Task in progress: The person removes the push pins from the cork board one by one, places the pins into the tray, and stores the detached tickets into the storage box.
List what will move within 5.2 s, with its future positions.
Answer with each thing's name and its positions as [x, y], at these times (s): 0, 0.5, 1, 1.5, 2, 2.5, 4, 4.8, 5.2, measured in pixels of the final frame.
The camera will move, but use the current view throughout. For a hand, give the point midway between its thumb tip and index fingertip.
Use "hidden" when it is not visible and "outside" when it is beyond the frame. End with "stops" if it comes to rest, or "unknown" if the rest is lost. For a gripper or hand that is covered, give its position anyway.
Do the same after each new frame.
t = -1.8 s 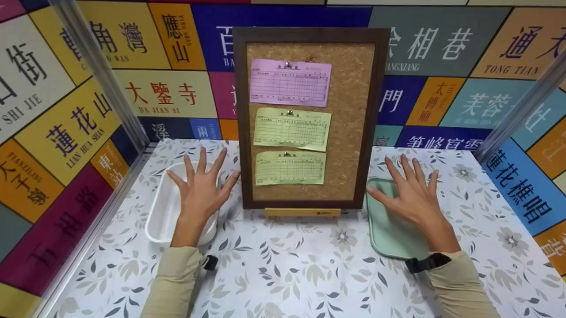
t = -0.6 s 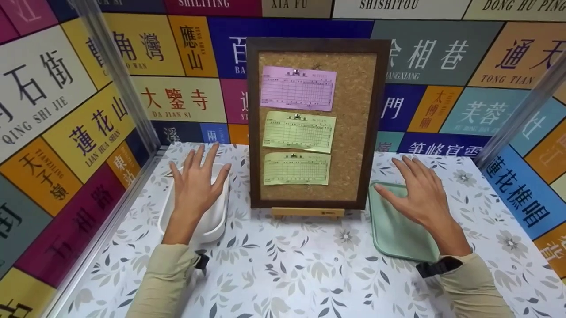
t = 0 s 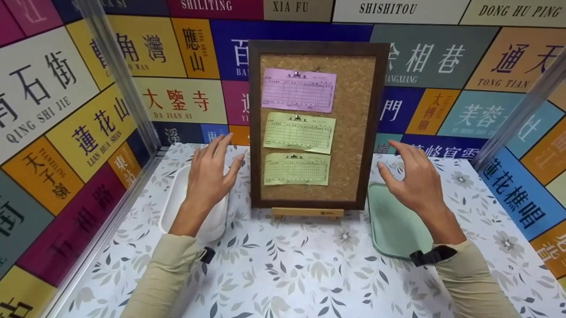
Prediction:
pink paper ticket: [298, 90] [298, 90] [298, 90] [298, 90] [298, 90] [298, 90] [291, 91] [287, 90] [286, 90]
left hand: [243, 141] [253, 132] [264, 118] [270, 101] [273, 94] [275, 87] [269, 97] stops
right hand: [389, 150] [383, 140] [370, 126] [359, 116] [347, 109] [329, 100] [309, 79] [304, 74] [302, 71]

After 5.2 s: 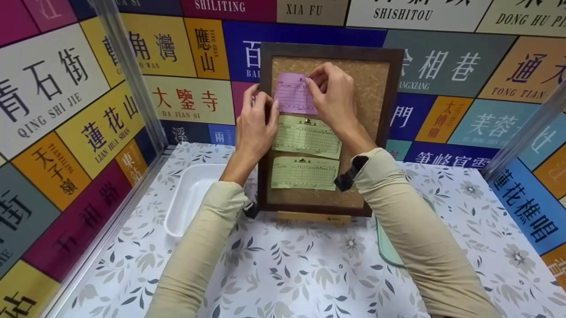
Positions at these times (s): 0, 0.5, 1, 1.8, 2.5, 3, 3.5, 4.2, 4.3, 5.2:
pink paper ticket: [297, 94] [297, 94] [297, 94] [305, 92] [286, 91] [272, 95] [257, 101] [240, 112] [239, 115] [228, 132]
metal push pin: [306, 78] [306, 78] [306, 84] [324, 99] [343, 114] [358, 125] [379, 133] [405, 152] [405, 155] [413, 178]
left hand: [280, 101] [281, 101] [280, 100] [275, 100] [258, 102] [247, 108] [233, 115] [218, 129] [218, 132] [206, 146]
right hand: [314, 75] [314, 75] [314, 82] [334, 97] [352, 111] [366, 122] [385, 130] [411, 149] [412, 153] [420, 174]

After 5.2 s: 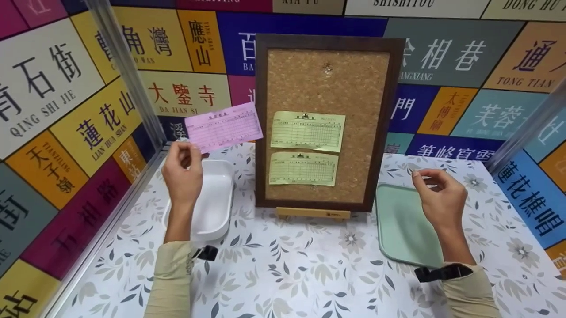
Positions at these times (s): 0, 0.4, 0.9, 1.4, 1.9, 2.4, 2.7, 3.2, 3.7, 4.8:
pink paper ticket: [224, 128] [219, 130] [218, 162] [212, 177] [209, 182] [214, 188] [215, 190] [217, 194] [216, 194] [214, 206]
metal push pin: [414, 172] [414, 174] [414, 176] [411, 179] [409, 184] [406, 190] [404, 194] [397, 208] stops
left hand: [202, 142] [194, 143] [190, 144] [193, 150] [195, 155] [205, 162] [207, 165] [210, 170] [209, 171] [217, 164]
right hand: [421, 168] [422, 171] [420, 173] [417, 176] [415, 180] [411, 186] [409, 191] [402, 204] [402, 206] [404, 194]

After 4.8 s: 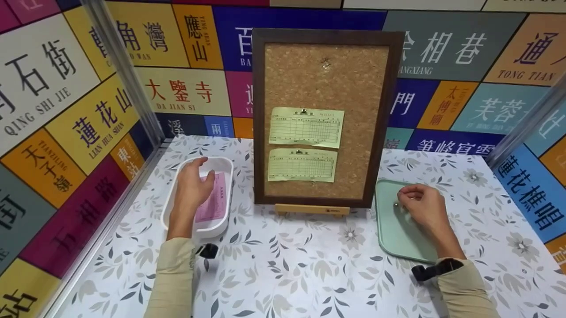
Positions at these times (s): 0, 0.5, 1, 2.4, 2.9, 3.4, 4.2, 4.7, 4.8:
light green paper ticket: [306, 127] [306, 127] [306, 127] [307, 126] [307, 126] [300, 126] [296, 127] stops
left hand: [215, 161] [227, 155] [241, 145] [277, 126] [278, 131] [283, 132] [286, 135] [282, 132] [282, 132]
right hand: [404, 189] [403, 181] [390, 169] [338, 135] [329, 123] [317, 115] [309, 109] stops

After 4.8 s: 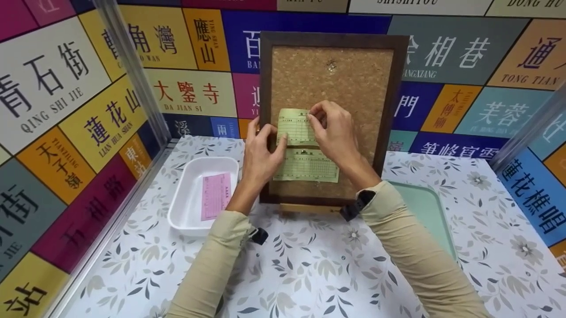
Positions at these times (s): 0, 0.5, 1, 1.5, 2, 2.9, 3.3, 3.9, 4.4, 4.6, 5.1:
light green paper ticket: [299, 128] [302, 129] [304, 127] [295, 127] [279, 123] [252, 125] [241, 128] [239, 152] [225, 170] [223, 174] [219, 182]
metal push pin: [309, 113] [310, 119] [324, 122] [338, 129] [357, 137] [390, 169] [397, 175] [404, 179] [404, 182] stops
left hand: [288, 132] [288, 133] [280, 132] [272, 132] [259, 132] [233, 137] [218, 139] [208, 144] [205, 145] [205, 149] [206, 157]
right hand: [314, 112] [317, 115] [331, 119] [346, 126] [364, 135] [396, 166] [403, 172] [410, 174] [411, 178] [410, 179] [408, 183]

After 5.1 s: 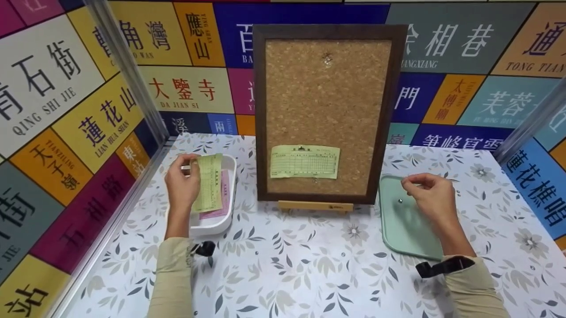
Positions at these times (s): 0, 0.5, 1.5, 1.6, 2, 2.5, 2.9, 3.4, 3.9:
light green paper ticket: [208, 184] [211, 191] [213, 201] stops
metal push pin: [403, 180] [403, 186] [403, 199] stops
left hand: [202, 155] [209, 164] [208, 161] [207, 159] [204, 153] [211, 152] [220, 150] [236, 147] [249, 144]
right hand: [409, 177] [408, 182] [407, 195] [407, 196] [408, 193] [407, 186] [404, 176] [397, 171] [381, 171]

